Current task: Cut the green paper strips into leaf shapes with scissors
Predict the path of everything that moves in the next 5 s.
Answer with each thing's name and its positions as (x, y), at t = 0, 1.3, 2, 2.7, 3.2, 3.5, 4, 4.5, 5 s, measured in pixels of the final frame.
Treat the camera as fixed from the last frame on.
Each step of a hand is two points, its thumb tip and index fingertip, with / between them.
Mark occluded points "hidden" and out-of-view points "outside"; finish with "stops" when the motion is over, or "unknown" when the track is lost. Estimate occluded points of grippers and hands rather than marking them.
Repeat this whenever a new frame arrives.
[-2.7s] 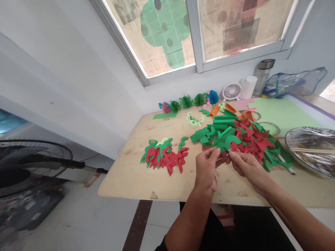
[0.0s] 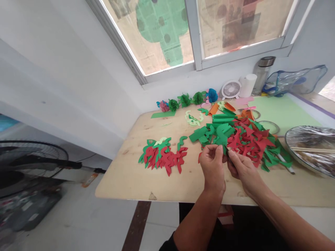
small dark thread-snip scissors: (229, 151) (229, 151) (230, 151) (230, 152) (237, 147) (238, 148) (243, 146) (231, 153) (231, 156)
folded green paper strip: (222, 139) (220, 140) (221, 139) (220, 139) (220, 140) (223, 139) (210, 139) (216, 141) (221, 141)
left hand: (223, 145)/(220, 150) (223, 146)/(220, 152) (223, 146)/(221, 149) (222, 147)/(220, 152) (221, 149)/(218, 153) (224, 151)/(222, 154) (211, 144)/(209, 147) (217, 147)/(217, 151) (223, 151)/(223, 156)
right hand: (228, 151)/(234, 167) (228, 151)/(229, 165) (229, 151)/(229, 164) (228, 152)/(230, 166) (234, 151)/(233, 160) (228, 152)/(231, 155) (234, 148)/(235, 149) (231, 154)/(231, 166) (231, 157)/(235, 170)

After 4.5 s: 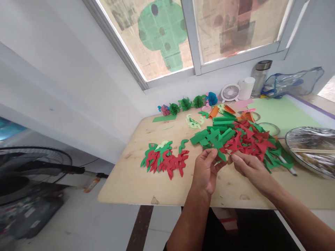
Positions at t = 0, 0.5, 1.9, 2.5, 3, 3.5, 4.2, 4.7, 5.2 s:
small dark thread-snip scissors: (231, 155) (232, 158) (230, 164) (237, 170) (238, 176) (238, 176) (240, 176) (240, 176) (222, 167)
folded green paper strip: (216, 144) (222, 144) (221, 145) (224, 138) stops
left hand: (217, 150)/(217, 154) (223, 153)/(223, 158) (221, 162)/(219, 166) (181, 160)/(178, 156) (203, 176)/(204, 169) (205, 176)/(207, 170) (209, 177)/(214, 168) (203, 161)/(204, 155) (227, 173)/(230, 169)
right hand: (232, 156)/(232, 168) (232, 159)/(236, 172) (232, 167)/(235, 177) (235, 172)/(238, 181) (234, 177)/(236, 183) (234, 178)/(236, 183) (236, 178)/(239, 184) (235, 178)/(238, 184) (223, 172)/(218, 161)

